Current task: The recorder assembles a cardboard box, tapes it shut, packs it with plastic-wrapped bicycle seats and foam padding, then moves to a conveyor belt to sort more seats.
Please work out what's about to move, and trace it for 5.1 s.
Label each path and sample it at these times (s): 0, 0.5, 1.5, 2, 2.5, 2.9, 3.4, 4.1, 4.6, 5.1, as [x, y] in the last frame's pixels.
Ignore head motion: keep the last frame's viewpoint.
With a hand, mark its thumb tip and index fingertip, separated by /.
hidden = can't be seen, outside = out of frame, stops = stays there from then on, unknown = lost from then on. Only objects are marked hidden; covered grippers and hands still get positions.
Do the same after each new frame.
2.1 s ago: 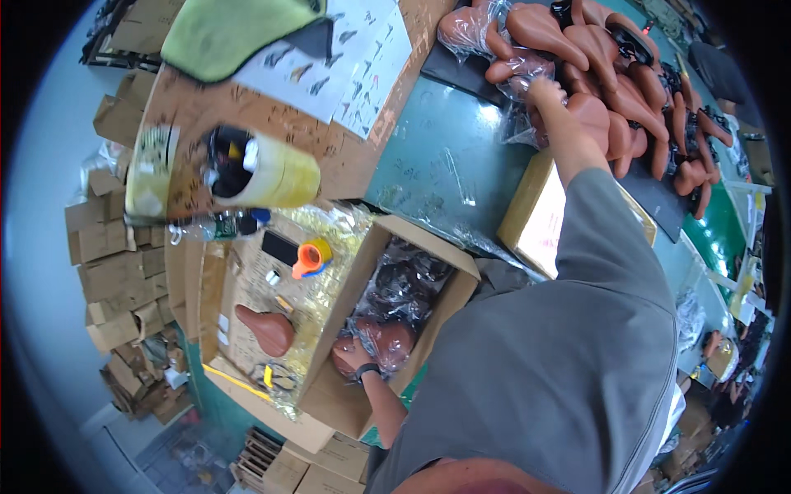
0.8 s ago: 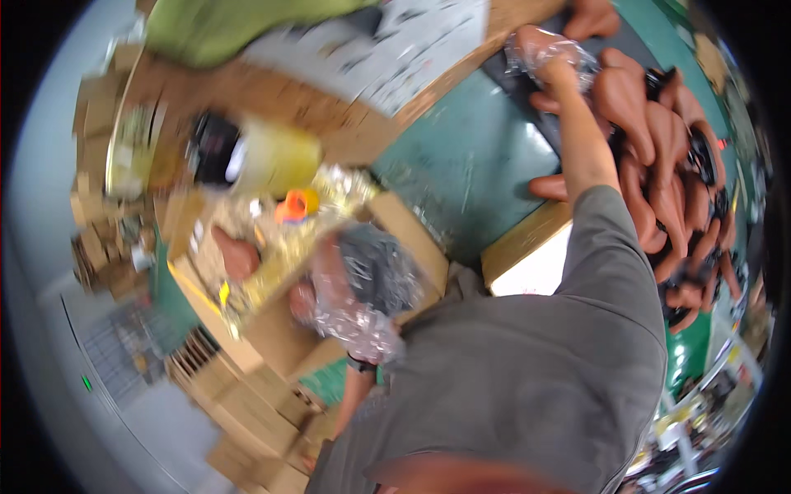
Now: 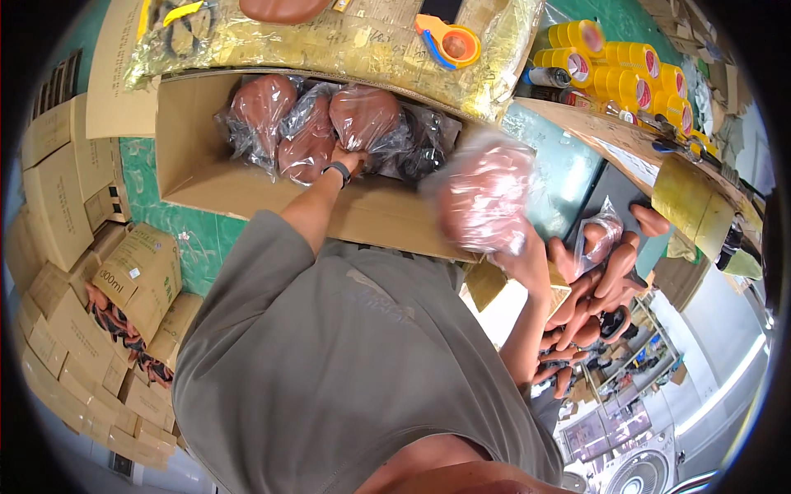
brown bicycle seat in plastic wrap: [484, 198] [405, 173] [420, 178] [420, 178] [408, 172] [408, 166] [417, 206] hidden hidden hidden
brown bicycle seat in plastic wrap: [597, 237] [597, 237] [590, 226] [492, 180] [465, 154] [452, 143] [470, 176] hidden hidden hidden
white foam sheet: hidden hidden hidden hidden hidden hidden hidden [295, 415] [272, 394] [266, 440]
left hand: [367, 152]/[359, 136] [374, 147]/[360, 128] [380, 191]/[371, 161] [406, 175]/[406, 151] [400, 180]/[396, 147] [389, 172]/[377, 142] [354, 196]/[367, 172] [376, 326]/[391, 326] [364, 346]/[373, 347] [384, 317]/[398, 317]
right hand: [502, 246]/[508, 218] [411, 131]/[412, 127] [573, 238]/[564, 230] [463, 222]/[486, 202] [439, 184]/[481, 185] [431, 168]/[458, 152] [424, 249]/[446, 234] [283, 400]/[280, 404] [255, 376]/[253, 370] [262, 459]/[262, 456]

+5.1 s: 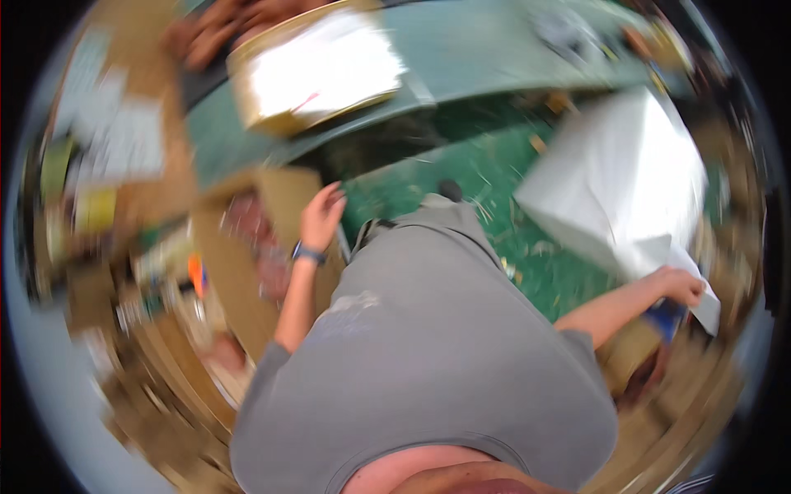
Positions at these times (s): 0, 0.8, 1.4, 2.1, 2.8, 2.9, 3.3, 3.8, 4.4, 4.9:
white foam sheet: [677, 266] [296, 273] [266, 258] [259, 244] stops
brown bicycle seat: [260, 43] [260, 43] [265, 44] [296, 19] [484, 74] [485, 76] [466, 52] [352, 45] [344, 22] [215, 41]
clear plastic bag: hidden hidden hidden hidden hidden [326, 75] [332, 84] [335, 87] [340, 27] [213, 51]
left hand: [341, 202]/[339, 184] [321, 367]/[323, 367] [249, 257]/[226, 265] [265, 164]/[257, 152] [385, 51]/[377, 55] [380, 55]/[377, 60] [349, 61]/[354, 66] [314, 67]/[320, 65] outside [214, 19]/[213, 19]
right hand: [704, 281]/[700, 278] [283, 209]/[262, 194] [249, 77]/[251, 75] [323, 16]/[323, 7] [484, 78]/[505, 78] [482, 75]/[495, 86] [458, 55]/[458, 57] [343, 42]/[339, 40] [343, 11]/[352, 5] outside

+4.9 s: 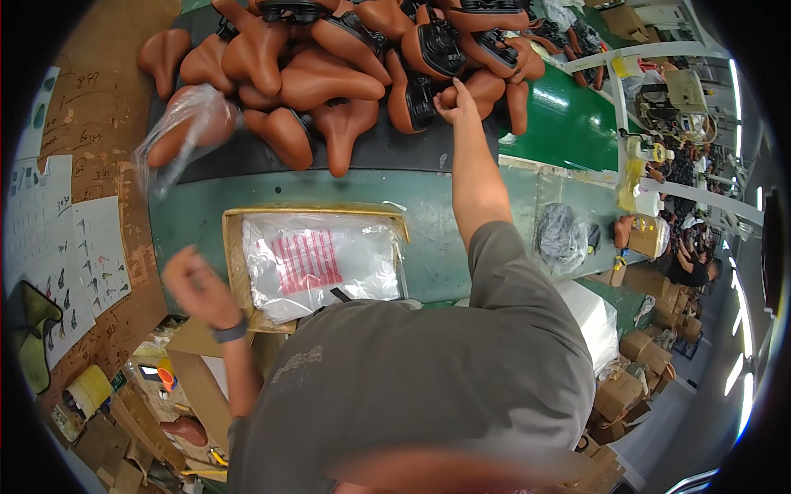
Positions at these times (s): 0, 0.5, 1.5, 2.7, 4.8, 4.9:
brown bicycle seat: [188, 130] [165, 227] stops
brown bicycle seat: [478, 93] [452, 233] [386, 239] [193, 187] stops
brown bicycle seat: [520, 86] [520, 86] [520, 86] [530, 158] [352, 220] [236, 180]
clear plastic bag: [183, 138] [165, 230] stops
clear plastic bag: hidden [316, 258] [307, 277] [200, 186] stops
left hand: [198, 254]/[193, 244] [375, 247]/[369, 247] [260, 304]/[265, 302] [269, 249]/[246, 238] [299, 323]/[302, 292] [250, 241]/[258, 222]
right hand: [454, 78]/[449, 88] [438, 264]/[458, 248] [386, 309]/[374, 290] [521, 163]/[541, 161] [365, 296]/[373, 258] [366, 254]/[355, 204]

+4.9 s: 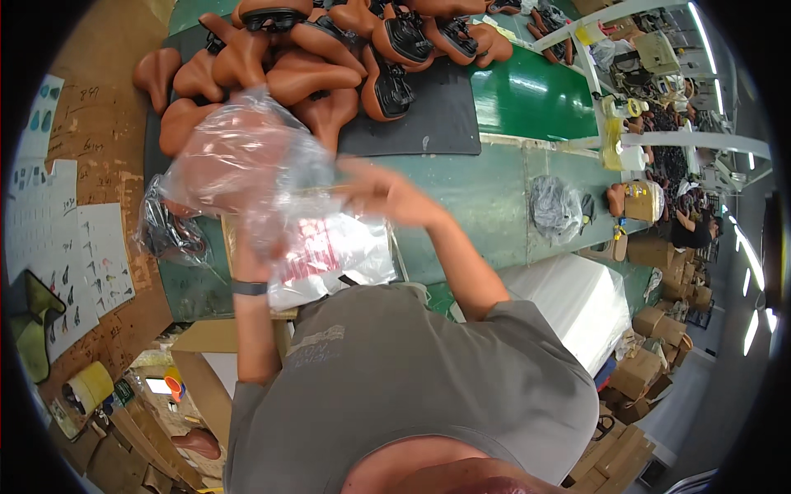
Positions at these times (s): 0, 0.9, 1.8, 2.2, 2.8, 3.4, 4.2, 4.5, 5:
brown bicycle seat: [235, 161] [217, 269] stops
brown bicycle seat: [386, 84] [423, 208] [412, 253] [338, 240] [346, 196] [181, 224] [180, 311] stops
brown bicycle seat: [403, 40] [403, 40] [403, 40] [403, 40] [403, 40] [396, 53] [428, 258] [451, 257] [355, 257]
clear plastic bag: hidden [315, 249] [313, 254] [311, 275] [290, 167] [182, 227] [181, 305] stops
clear plastic bag: hidden hidden hidden hidden hidden hidden [316, 239] [318, 244] [317, 274]
left hand: [249, 210]/[256, 197] [373, 239]/[364, 238] [338, 271]/[344, 266] [322, 292]/[333, 290] [273, 198]/[277, 198] [217, 245]/[198, 248] [379, 233]/[369, 228] [353, 239]/[355, 239] [363, 295]/[364, 287]
right hand: [357, 209]/[345, 166] [458, 207]/[430, 210] [403, 304]/[400, 284] [347, 285]/[343, 275] [366, 238]/[375, 180] [432, 30]/[405, 37] [429, 287]/[460, 268] [457, 296]/[461, 275] [383, 308]/[367, 293]

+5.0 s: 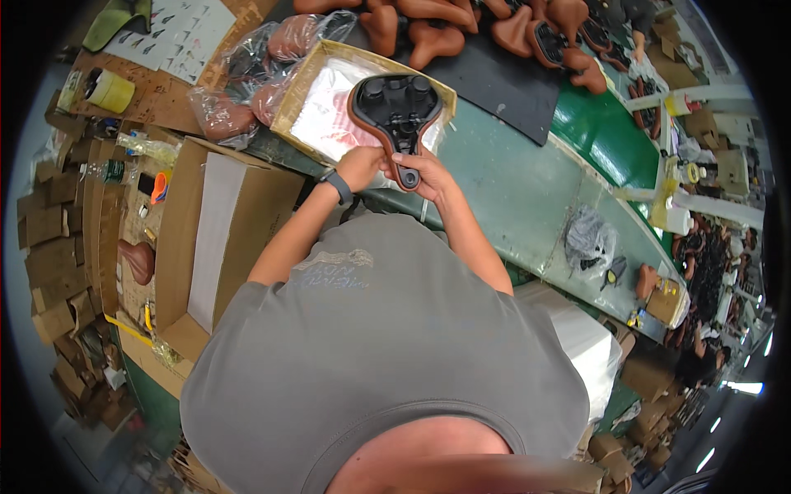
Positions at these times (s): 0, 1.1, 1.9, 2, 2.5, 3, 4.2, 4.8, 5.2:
brown bicycle seat: [395, 117] [271, 39] [238, 82] stops
brown bicycle seat: [381, 27] [381, 27] [474, 81] [499, 128] [479, 205] [477, 204] [321, 45] [278, 65] [274, 37]
brown bicycle seat: [320, 1] [320, 1] [320, 1] [320, 1] [320, 1] [320, 1] [320, 1] [329, 1] outside
clear plastic bag: [352, 136] [264, 44] [238, 80] [238, 80] [238, 80] [238, 80] [238, 80] hidden hidden
clear plastic bag: hidden hidden hidden hidden [358, 124] [364, 125] [326, 49] [280, 68] [273, 37]
left hand: [381, 161]/[386, 158] [214, 44]/[216, 34] [372, 124]/[378, 119] [400, 141]/[400, 137] [408, 141]/[406, 145] [405, 134]/[404, 137] [280, 18]/[284, 17] [226, 92]/[220, 89] [300, 14]/outside
right hand: [396, 157]/[389, 145] [309, 21]/[317, 24] [501, 100]/[497, 106] [508, 149]/[493, 151] [466, 234]/[496, 230] [479, 229]/[467, 214] [311, 59]/[327, 21] [337, 20]/[351, 9] [338, 12]/outside

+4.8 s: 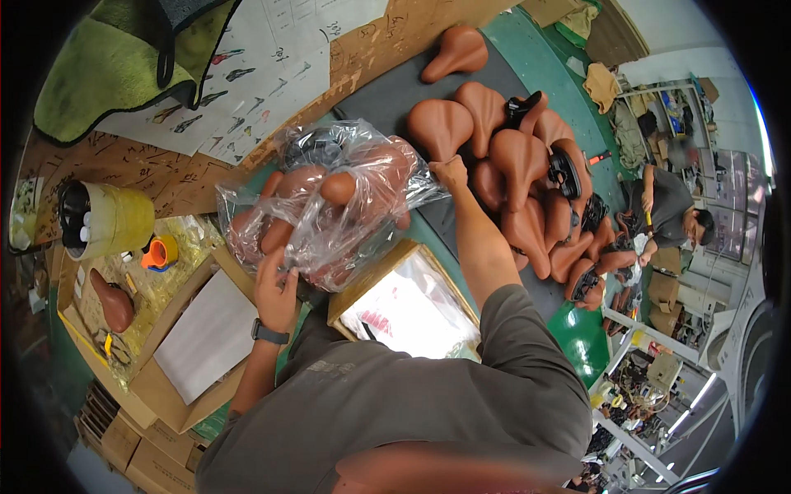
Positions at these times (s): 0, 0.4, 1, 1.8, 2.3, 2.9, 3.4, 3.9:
brown bicycle seat: [352, 204] [370, 173] stops
brown bicycle seat: [440, 130] [487, 220] [519, 400] [518, 447] [476, 409] [470, 406] [467, 371] [456, 347]
clear plastic bag: [352, 207] [368, 172] stops
clear plastic bag: hidden hidden hidden hidden [418, 340] [415, 340] [413, 358] [442, 317]
left hand: [296, 268]/[287, 250] [451, 304]/[457, 241] [507, 395]/[555, 388] [517, 426]/[562, 435] [470, 343]/[466, 337] [428, 330]/[424, 332] [384, 331]/[390, 326] [426, 273]/[436, 274]
right hand: [436, 169]/[456, 161] [471, 271]/[501, 254] [474, 409]/[507, 396] [475, 438]/[505, 429] [466, 420]/[453, 409] [453, 407]/[448, 398] [444, 375]/[435, 359] [430, 363]/[444, 328]

